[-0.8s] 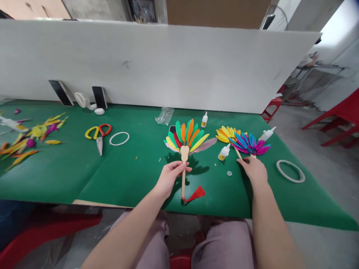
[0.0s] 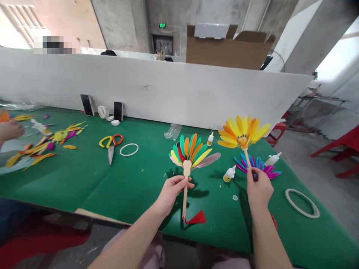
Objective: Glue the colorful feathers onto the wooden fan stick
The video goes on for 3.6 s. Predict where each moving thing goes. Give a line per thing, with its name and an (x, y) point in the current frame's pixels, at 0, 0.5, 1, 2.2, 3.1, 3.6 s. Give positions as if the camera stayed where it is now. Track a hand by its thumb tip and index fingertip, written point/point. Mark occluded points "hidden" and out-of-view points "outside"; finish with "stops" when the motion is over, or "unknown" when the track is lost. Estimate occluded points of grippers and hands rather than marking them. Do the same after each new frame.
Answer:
yellow feather fan: (243, 140) (264, 151) (252, 148) (264, 149) (251, 171) (245, 167)
right hand: (249, 169)/(250, 168) (243, 184)/(240, 181) (241, 184)/(237, 181) (253, 186)/(251, 183) (263, 198)/(264, 200) (255, 191)/(257, 192)

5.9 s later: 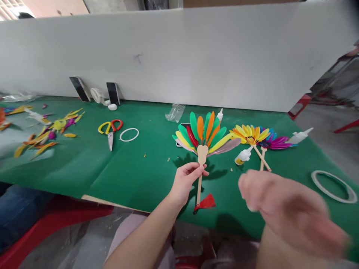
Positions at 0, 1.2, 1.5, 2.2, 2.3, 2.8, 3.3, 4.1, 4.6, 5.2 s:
multicolored feather fan: (203, 147) (202, 147) (201, 146) (194, 147) (195, 147) (197, 148) (186, 153) (204, 164) stops
red feather: (192, 137) (189, 137) (188, 137) (208, 131) (210, 131) (218, 137) (199, 141) (223, 164) stops
left hand: (204, 168)/(204, 171) (201, 171)/(201, 172) (200, 170)/(200, 174) (193, 166)/(199, 174) (195, 166)/(200, 174) (189, 162)/(194, 163) (189, 162)/(192, 160) (202, 173)/(200, 178) (206, 175)/(204, 178) (206, 174)/(203, 180)
right hand: (298, 231)/(260, 219) (200, 167)/(202, 165) (199, 167)/(200, 166) (199, 166)/(196, 163) (199, 166)/(197, 164) (198, 164)/(198, 165) (189, 171)/(187, 171) (239, 159)/(239, 155) (233, 165)/(233, 161) (230, 163)/(236, 165)

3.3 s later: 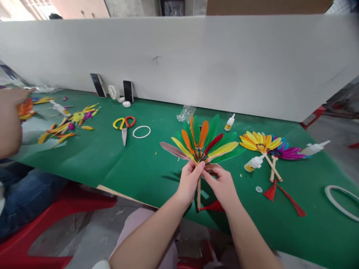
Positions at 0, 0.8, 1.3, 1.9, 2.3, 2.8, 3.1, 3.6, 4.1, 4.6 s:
multicolored feather fan: (200, 153) (218, 166) (219, 168) (219, 168) (219, 168) (219, 168) (218, 167) (208, 158) stops
red feather: (214, 143) (237, 168) (240, 170) (238, 169) (238, 169) (239, 168) (238, 168) (224, 153) (227, 156) (226, 157)
left hand: (204, 163)/(205, 161) (217, 174)/(213, 180) (219, 176)/(216, 180) (219, 176)/(215, 182) (219, 176)/(215, 182) (220, 175)/(215, 181) (219, 175)/(214, 181) (210, 167)/(208, 172) stops
right hand: (202, 171)/(200, 172) (255, 164)/(254, 161) (248, 169)/(248, 166) (245, 168)/(250, 170) (245, 168)/(251, 171) (246, 167)/(251, 169) (248, 166)/(250, 166) (241, 169)/(236, 166) (219, 174)/(214, 169) (218, 174)/(212, 170)

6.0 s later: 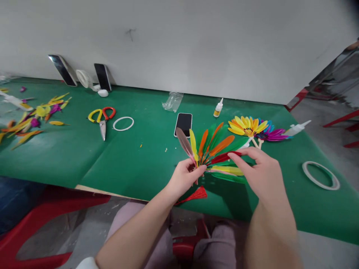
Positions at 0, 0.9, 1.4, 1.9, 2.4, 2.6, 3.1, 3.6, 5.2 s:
right hand: (233, 155)/(235, 157) (227, 155)/(228, 158) (225, 160)/(225, 160) (224, 157)/(226, 160) (225, 156)/(226, 160) (225, 156)/(224, 160) (235, 153)/(235, 155) (233, 154)/(235, 155) (234, 156)/(233, 159)

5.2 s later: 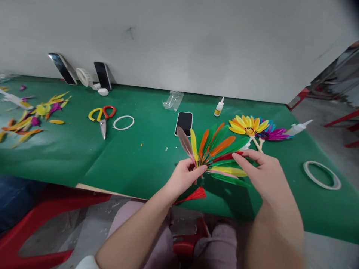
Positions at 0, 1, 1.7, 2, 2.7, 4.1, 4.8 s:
multicolored feather fan: (204, 158) (206, 160) (205, 151) stops
red feather: (225, 157) (261, 149) (260, 150) (218, 156) (192, 147) (200, 154) (203, 156)
glue bottle with yellow label: (245, 147) (245, 147) (245, 147) (245, 147) (245, 147) (267, 152) (267, 157)
left hand: (207, 165)/(202, 173) (203, 170)/(190, 145) (205, 165)/(193, 145) (214, 142)/(222, 147) (194, 149)/(198, 149) (203, 156)/(206, 154) (205, 160)/(208, 158)
right hand: (235, 156)/(235, 159) (279, 148)/(273, 147) (278, 151)/(275, 148) (229, 168)/(221, 163) (236, 151)/(242, 147) (264, 153)/(269, 143) unknown

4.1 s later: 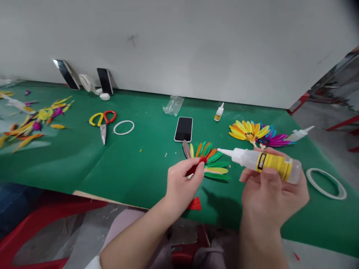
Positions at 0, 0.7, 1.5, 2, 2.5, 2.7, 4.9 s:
glue bottle with yellow label: (268, 164) (266, 169) (264, 177) (266, 177) (267, 177) (268, 177) (269, 180)
left hand: (203, 165)/(205, 162) (204, 169)/(208, 167) (203, 169)/(207, 168) (203, 168)/(207, 165) (204, 167)/(209, 167) (203, 166)/(209, 166) (201, 163)/(206, 172)

